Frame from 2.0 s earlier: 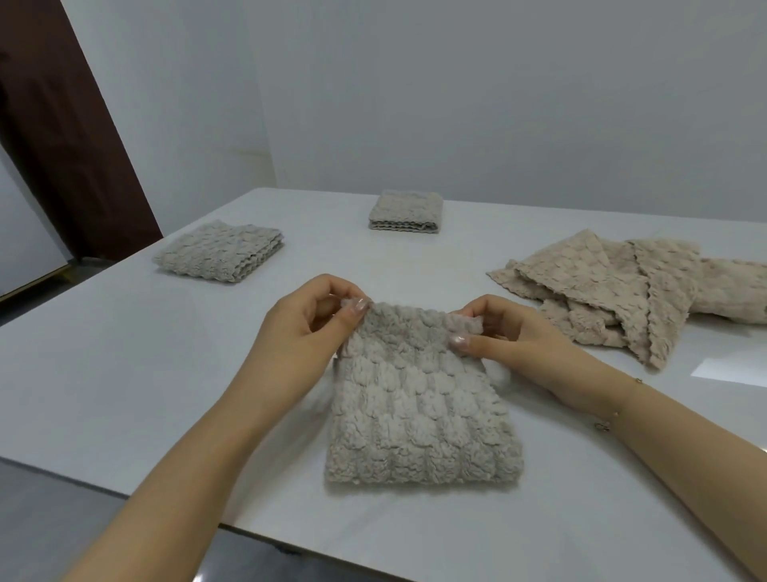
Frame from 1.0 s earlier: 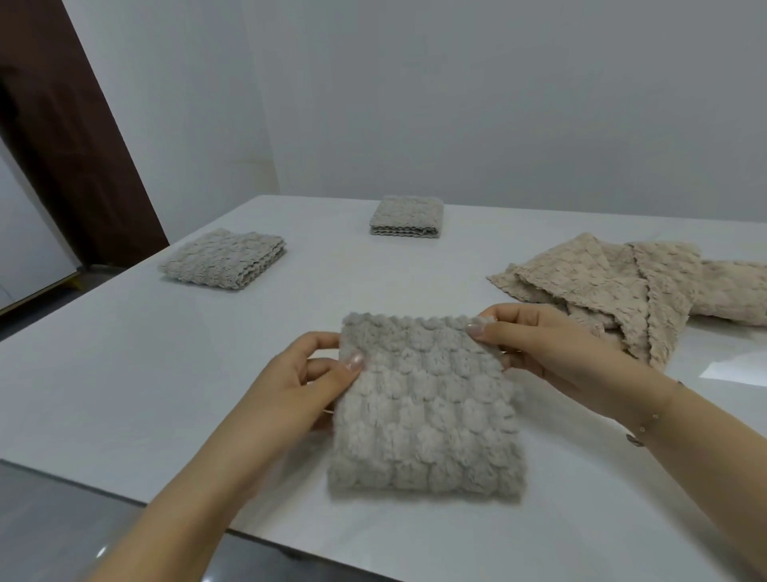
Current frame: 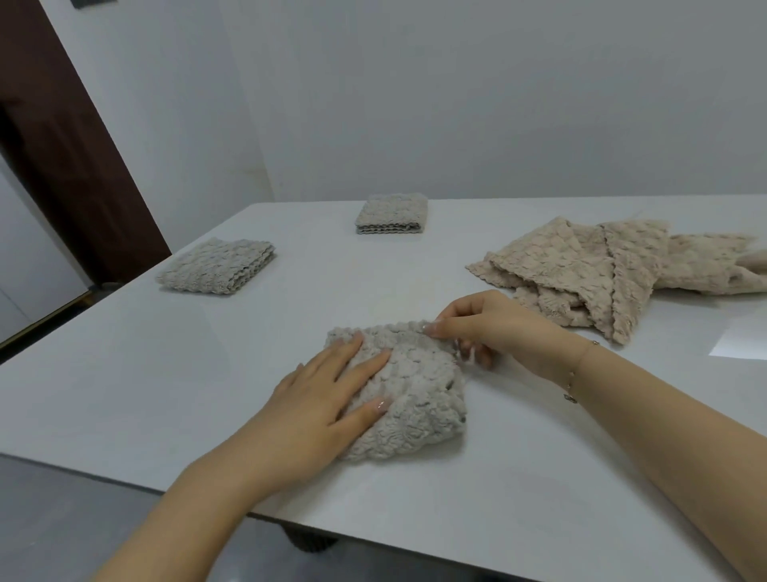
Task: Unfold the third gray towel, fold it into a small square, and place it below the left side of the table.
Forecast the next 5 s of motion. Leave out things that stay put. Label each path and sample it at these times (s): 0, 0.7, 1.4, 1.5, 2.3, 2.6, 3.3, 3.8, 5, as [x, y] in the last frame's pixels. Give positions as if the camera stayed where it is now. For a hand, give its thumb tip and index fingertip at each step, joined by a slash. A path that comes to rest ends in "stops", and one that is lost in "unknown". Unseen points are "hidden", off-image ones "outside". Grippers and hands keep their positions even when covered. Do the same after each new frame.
gray textured towel: [401, 390] [390, 385] [376, 378] [375, 378] [360, 386] [375, 387] [368, 396] [368, 390] [320, 391]
left hand: [388, 404]/[398, 350] [418, 474]/[446, 399] [387, 475]/[384, 419] [409, 474]/[401, 417] [328, 477]/[329, 468] [354, 376]/[349, 336] [341, 375]/[341, 336] [304, 379]/[291, 380] [384, 345]/[388, 315]
right hand: [421, 331]/[436, 342] [430, 352]/[456, 359] [415, 368]/[429, 355] [414, 364]/[427, 357] [408, 386]/[424, 389] [410, 386]/[428, 385] [369, 372]/[362, 333] [375, 367]/[396, 349] [443, 326]/[428, 310]

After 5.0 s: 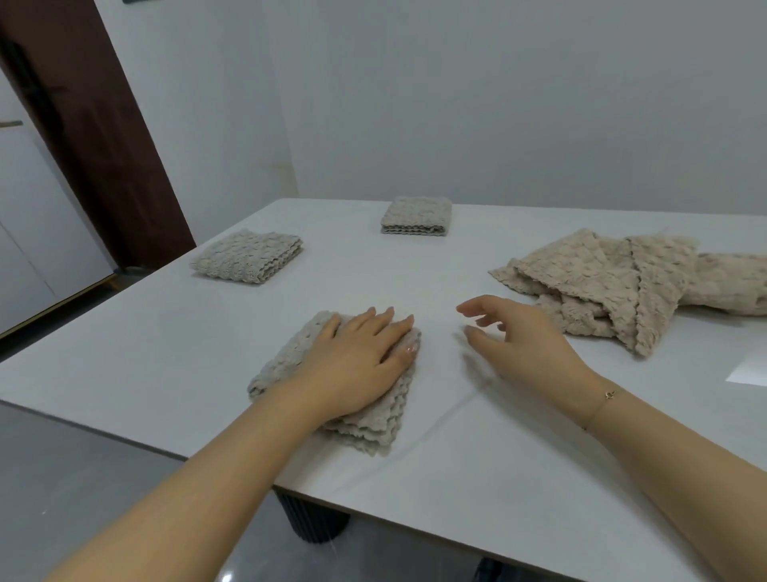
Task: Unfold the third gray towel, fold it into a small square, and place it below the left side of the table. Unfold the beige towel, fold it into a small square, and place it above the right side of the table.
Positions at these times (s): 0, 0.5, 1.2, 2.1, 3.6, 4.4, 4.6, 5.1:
gray textured towel: [342, 382] [365, 358] stops
beige textured towel: [609, 281] [609, 281] [606, 280] [469, 271] [441, 262] [452, 236] [449, 232] [446, 243]
left hand: [411, 340]/[415, 312] [549, 253]/[546, 245] [555, 251]/[539, 252] [402, 223]/[420, 223] [442, 256]/[436, 278] [386, 232]/[395, 235] [371, 228]/[373, 227] [360, 217]/[359, 232]
right hand: [468, 326]/[454, 309] [614, 258]/[602, 243] [619, 243]/[610, 244] [560, 263]/[545, 250] [513, 282]/[476, 276] [502, 203]/[497, 189] [505, 196]/[507, 191] [526, 207]/[527, 215]

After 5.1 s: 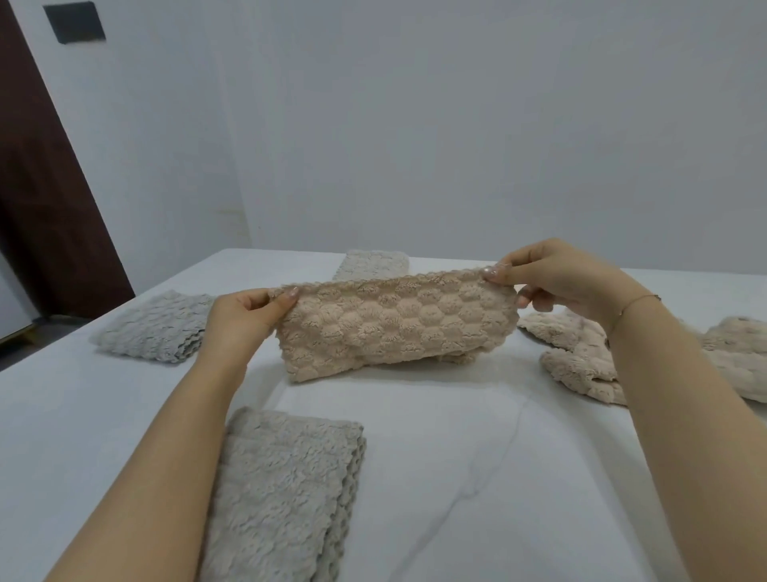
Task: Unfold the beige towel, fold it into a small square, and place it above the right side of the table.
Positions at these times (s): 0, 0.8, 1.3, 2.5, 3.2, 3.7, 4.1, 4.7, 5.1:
beige textured towel: [398, 322] [415, 237] [390, 351] [406, 354] [404, 353] [396, 353] [407, 353] stops
left hand: [298, 289]/[298, 306] [295, 181]/[306, 188] [281, 305]/[281, 329] [327, 306]/[321, 323] [327, 308]/[318, 317] [384, 334]/[380, 314] [369, 331]/[368, 312] [373, 314]/[365, 324] [372, 320]/[360, 321]
right hand: [485, 279]/[487, 286] [524, 188]/[520, 199] [500, 328]/[512, 339] [482, 320]/[486, 331] [476, 312]/[485, 321] [404, 338]/[407, 317] [453, 338]/[462, 315] [482, 319]/[480, 337] [472, 317]/[480, 324]

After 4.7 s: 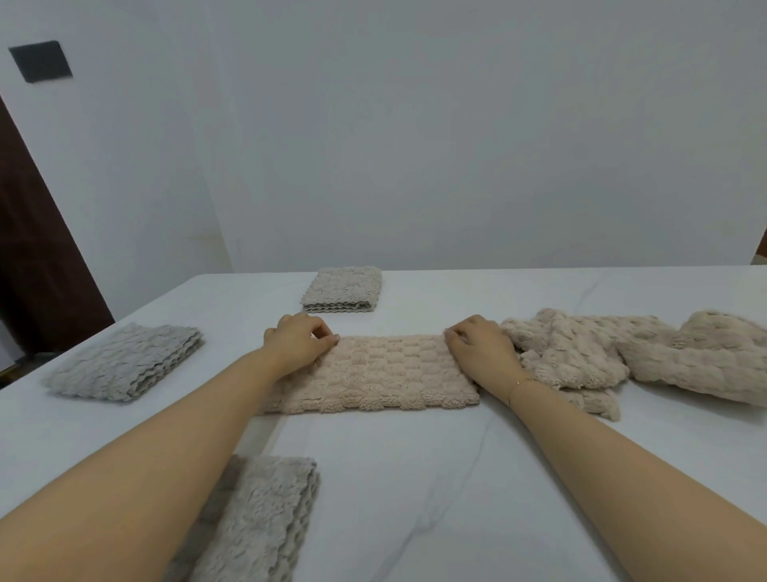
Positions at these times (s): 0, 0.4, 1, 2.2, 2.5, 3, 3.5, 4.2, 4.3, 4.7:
beige textured towel: [381, 373] [377, 374] [379, 369] [357, 367] [368, 357] [336, 372] [335, 388] [343, 393] [342, 387] [344, 373]
left hand: [337, 334]/[330, 345] [336, 341]/[323, 343] [334, 330]/[329, 328] [433, 368]/[429, 369] [345, 330]/[350, 343] [301, 338]/[304, 326] [314, 354]/[316, 346] [346, 400]/[334, 403] [343, 390]/[331, 393] [315, 366]/[305, 376]
right hand: [448, 331]/[449, 350] [439, 330]/[447, 336] [447, 324]/[449, 322] [443, 320]/[442, 320] [446, 290]/[414, 314] [385, 341]/[378, 333] [378, 337]/[365, 332] [391, 355]/[381, 353] [391, 345]/[380, 344] [407, 340]/[395, 331]

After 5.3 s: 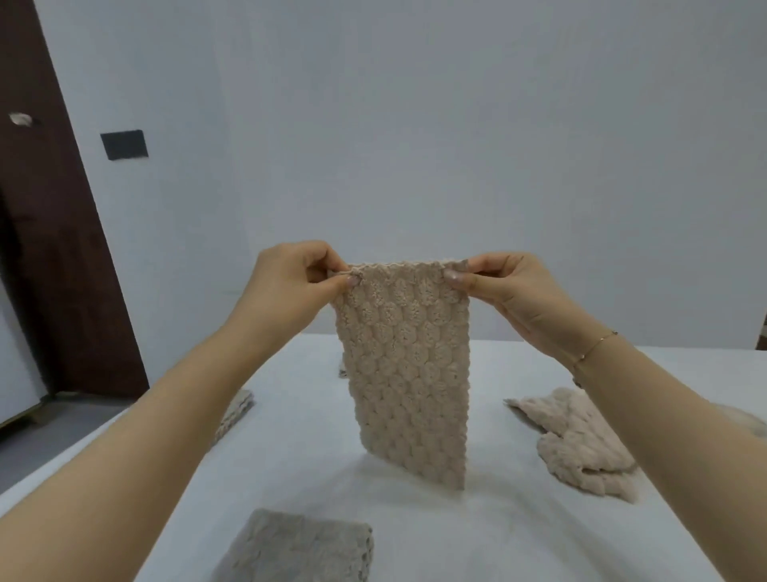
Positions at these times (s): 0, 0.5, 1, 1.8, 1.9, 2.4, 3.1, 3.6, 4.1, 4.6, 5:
beige textured towel: [407, 366] [440, 354] [437, 303] [471, 578] [467, 549] [460, 518] [460, 519] [459, 523] [453, 523] [463, 477] [527, 359]
left hand: [356, 276]/[349, 281] [381, 244]/[367, 239] [382, 249]/[391, 252] [422, 565]/[422, 567] [420, 494]/[420, 500] [433, 495]/[401, 443] [422, 462]/[415, 425] [459, 525]/[439, 468] [392, 439]/[366, 483] [429, 460]/[409, 466] [468, 385]/[454, 382]
right hand: [451, 285]/[453, 279] [476, 243]/[480, 220] [486, 257]/[490, 251] [546, 570]/[545, 563] [516, 504]/[519, 503] [483, 458]/[490, 469] [507, 441]/[501, 445] [496, 538]/[477, 483] [470, 473]/[536, 506] [477, 453]/[491, 442] [540, 340]/[542, 341]

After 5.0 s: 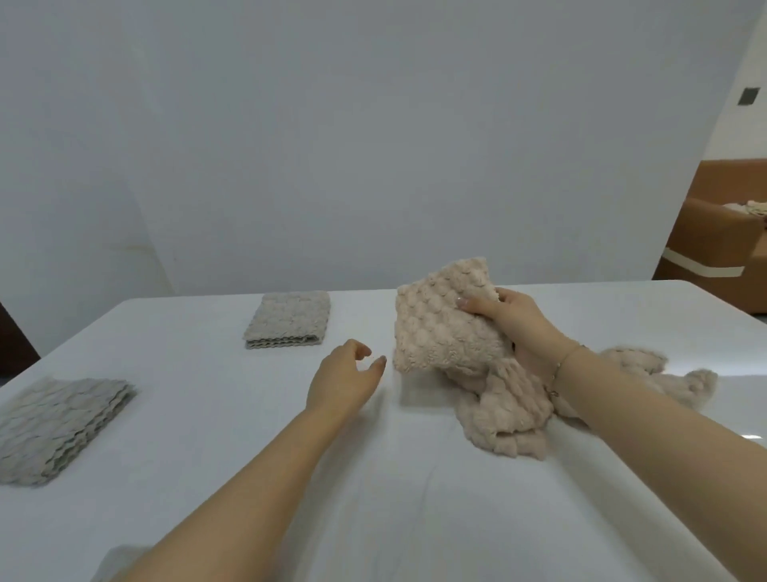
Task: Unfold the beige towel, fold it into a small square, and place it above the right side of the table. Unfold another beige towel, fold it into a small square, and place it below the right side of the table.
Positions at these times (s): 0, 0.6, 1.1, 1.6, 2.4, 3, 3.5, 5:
beige textured towel: [446, 320] [493, 302] [498, 306] stops
beige textured towel: [506, 402] [506, 402] [506, 402] [504, 388] [422, 421] [310, 450] [314, 458] [368, 258]
left hand: [383, 355]/[370, 350] [417, 347]/[410, 331] [418, 344]/[410, 329] [460, 364]/[455, 357] [385, 421]/[375, 420] [249, 427]/[241, 450] [267, 454]/[266, 430] [233, 178]/[232, 197]
right hand: [457, 302]/[461, 301] [499, 291]/[497, 296] [503, 297]/[523, 286] [518, 332]/[516, 326] [477, 418]/[459, 395] [370, 431]/[367, 433] [293, 388]/[311, 375] [468, 129]/[481, 129]

